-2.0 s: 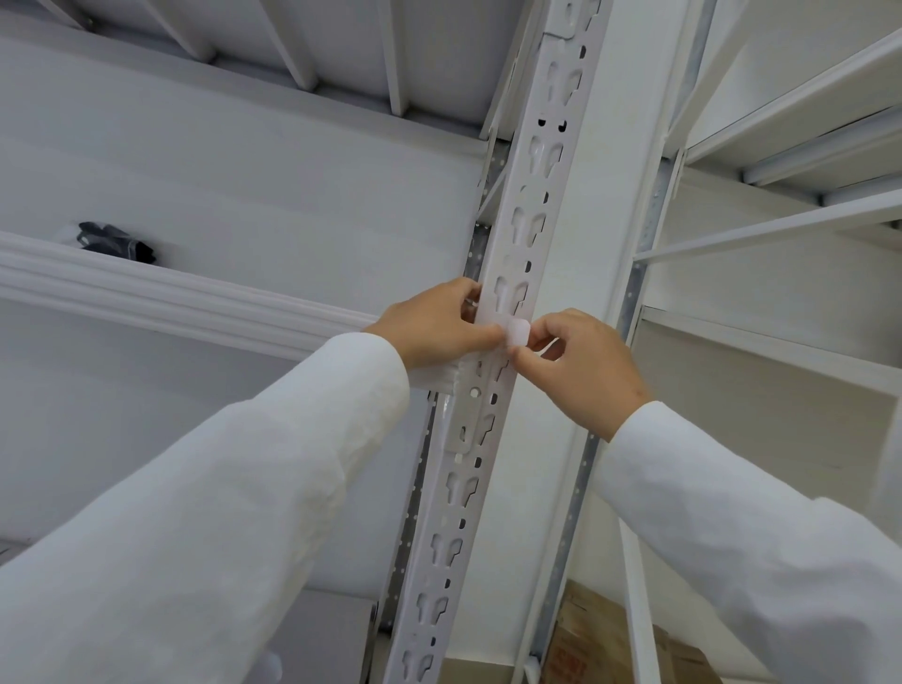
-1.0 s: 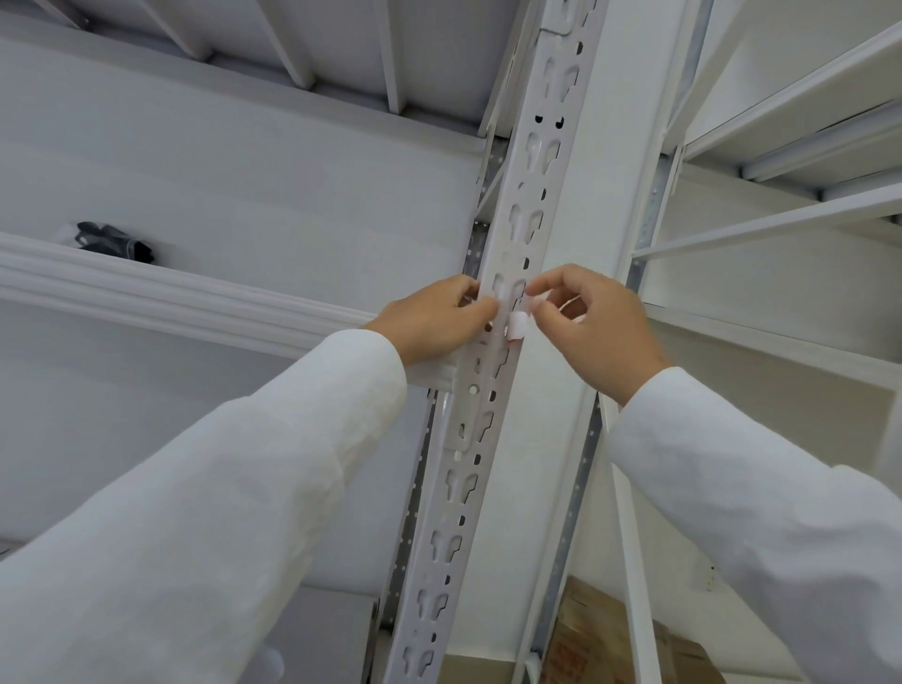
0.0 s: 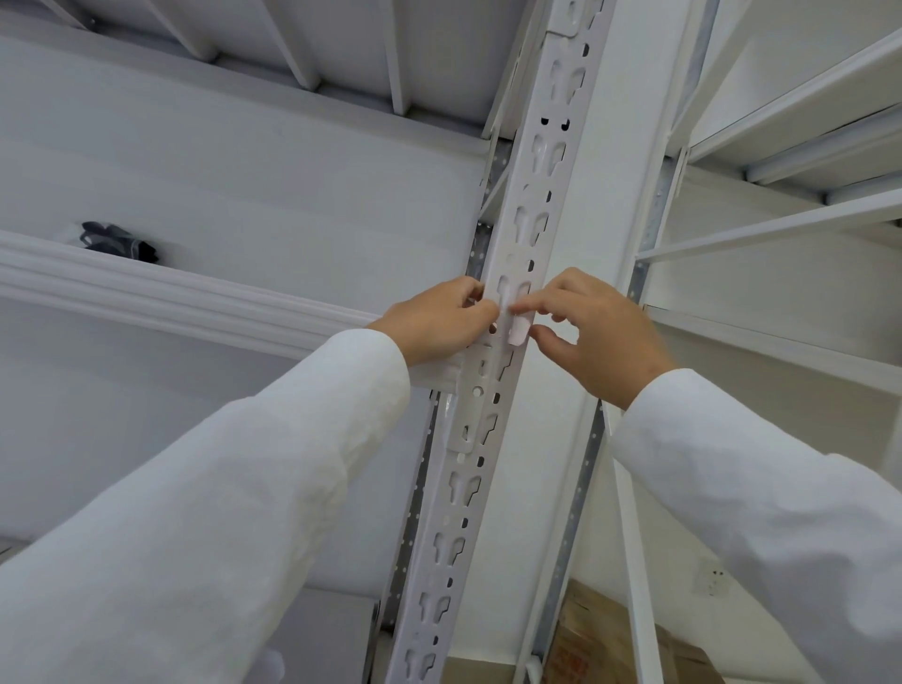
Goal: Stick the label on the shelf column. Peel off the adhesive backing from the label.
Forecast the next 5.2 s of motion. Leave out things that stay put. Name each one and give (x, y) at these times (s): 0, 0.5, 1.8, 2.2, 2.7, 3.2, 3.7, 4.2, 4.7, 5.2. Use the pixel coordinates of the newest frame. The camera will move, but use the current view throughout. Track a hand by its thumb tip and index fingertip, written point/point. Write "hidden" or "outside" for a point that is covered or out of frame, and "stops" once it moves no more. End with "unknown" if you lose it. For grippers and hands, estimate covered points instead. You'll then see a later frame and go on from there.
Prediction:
old red-bordered label: (520, 329) (522, 337) (518, 354) (508, 394) (518, 370) (329, 406) (97, 605) hidden hidden hidden
left hand: (494, 308)/(495, 316) (494, 312)/(495, 318) (511, 325)/(497, 313) (506, 322)/(492, 306) (504, 287)/(492, 264) (319, 398)/(307, 407) (95, 613)/(73, 631) (113, 587)/(88, 622) (453, 332)/(446, 347) (492, 297)/(486, 319)
right hand: (531, 325)/(509, 308) (528, 312)/(522, 316) (539, 333)/(538, 342) (527, 371)/(527, 379) (524, 357)/(528, 372) (352, 393)/(344, 402) (174, 567)/(174, 574) (239, 537)/(237, 548) (490, 392)/(484, 393) (532, 351)/(523, 339)

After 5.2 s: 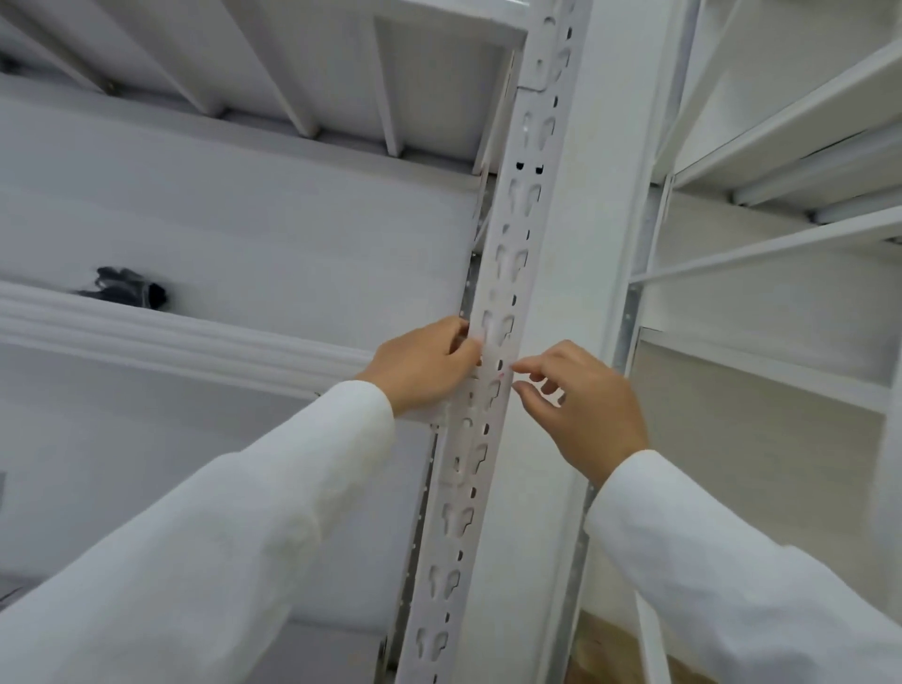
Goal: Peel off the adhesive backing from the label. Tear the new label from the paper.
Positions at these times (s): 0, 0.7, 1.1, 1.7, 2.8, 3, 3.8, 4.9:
sheet of red-bordered labels: outside outside outside outside outside outside outside (255, 670)
left hand: (478, 332)/(473, 353) (476, 334)/(471, 348) (475, 333)/(470, 347) (475, 333)/(467, 349) (473, 333)/(462, 352) (472, 337)/(462, 356) (84, 638)/(86, 654) (201, 650)/(203, 629)
right hand: (518, 382)/(509, 371) (497, 395)/(491, 399) (495, 366)/(516, 345) (519, 363)/(517, 356) (532, 363)/(525, 376) (545, 361)/(533, 372) (108, 658)/(126, 656) (253, 641)/(256, 651)

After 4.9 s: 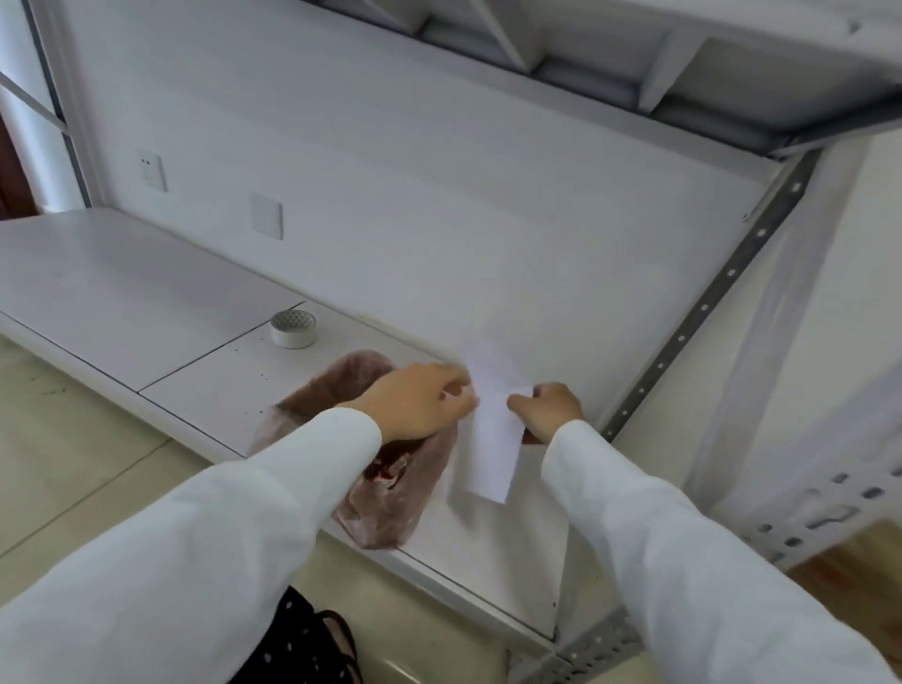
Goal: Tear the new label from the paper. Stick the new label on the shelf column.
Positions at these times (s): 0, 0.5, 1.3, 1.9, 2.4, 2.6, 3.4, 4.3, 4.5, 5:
sheet of red-bordered labels: (496, 423) (546, 398) (550, 434) (541, 439) (533, 434) (531, 430) (521, 439) (476, 510) stops
new red-bordered 3-2 label: hidden (539, 362) (520, 391) (517, 393) (514, 389) (513, 386) (509, 393) (498, 382) (487, 387) (697, 332)
left hand: (475, 398)/(468, 378) (504, 355)/(508, 334) (540, 387)/(538, 365) (530, 379)/(516, 375) (529, 376)/(521, 370) (529, 370)/(516, 362) (529, 373)/(515, 364) (501, 374)/(494, 369) (502, 374)/(491, 365) (716, 336)/(687, 322)
right hand: (508, 403)/(508, 411) (547, 357)/(558, 376) (549, 372)/(540, 380) (547, 372)/(533, 380) (537, 378)/(524, 391) (536, 379)/(523, 390) (539, 375)/(526, 391) (530, 459)/(553, 455) (518, 400)/(524, 385) (735, 312)/(718, 323)

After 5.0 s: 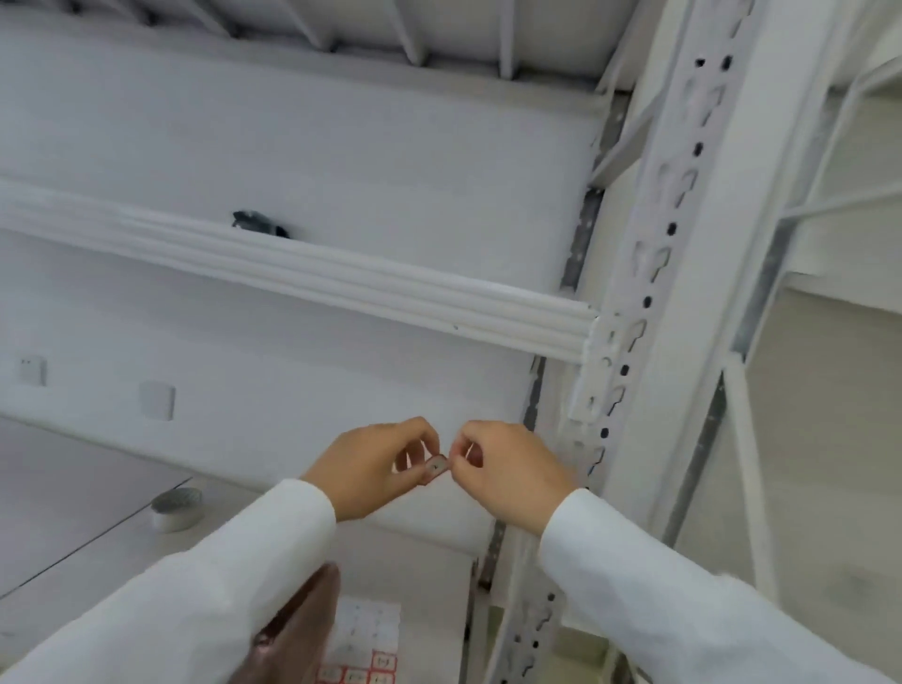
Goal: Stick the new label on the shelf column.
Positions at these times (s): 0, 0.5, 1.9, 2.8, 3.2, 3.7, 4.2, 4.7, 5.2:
new red-bordered 3-2 label: (437, 465) (591, 337) (630, 296) (624, 299) (633, 301) (622, 300) stops
left hand: (447, 466)/(438, 459) (595, 338)/(599, 324) (628, 265)/(597, 315) (614, 281)/(596, 310) (638, 270)/(593, 310) (628, 239)/(609, 295) (630, 252)/(605, 304) (620, 247)/(611, 302) (633, 267)/(601, 305)
right hand: (447, 452)/(445, 459) (599, 315)/(598, 326) (652, 292)/(666, 313) (650, 291)/(642, 309) (677, 277)/(671, 303) (615, 269)/(654, 315) (639, 288)/(629, 296) (596, 293)/(609, 301) (645, 281)/(617, 300)

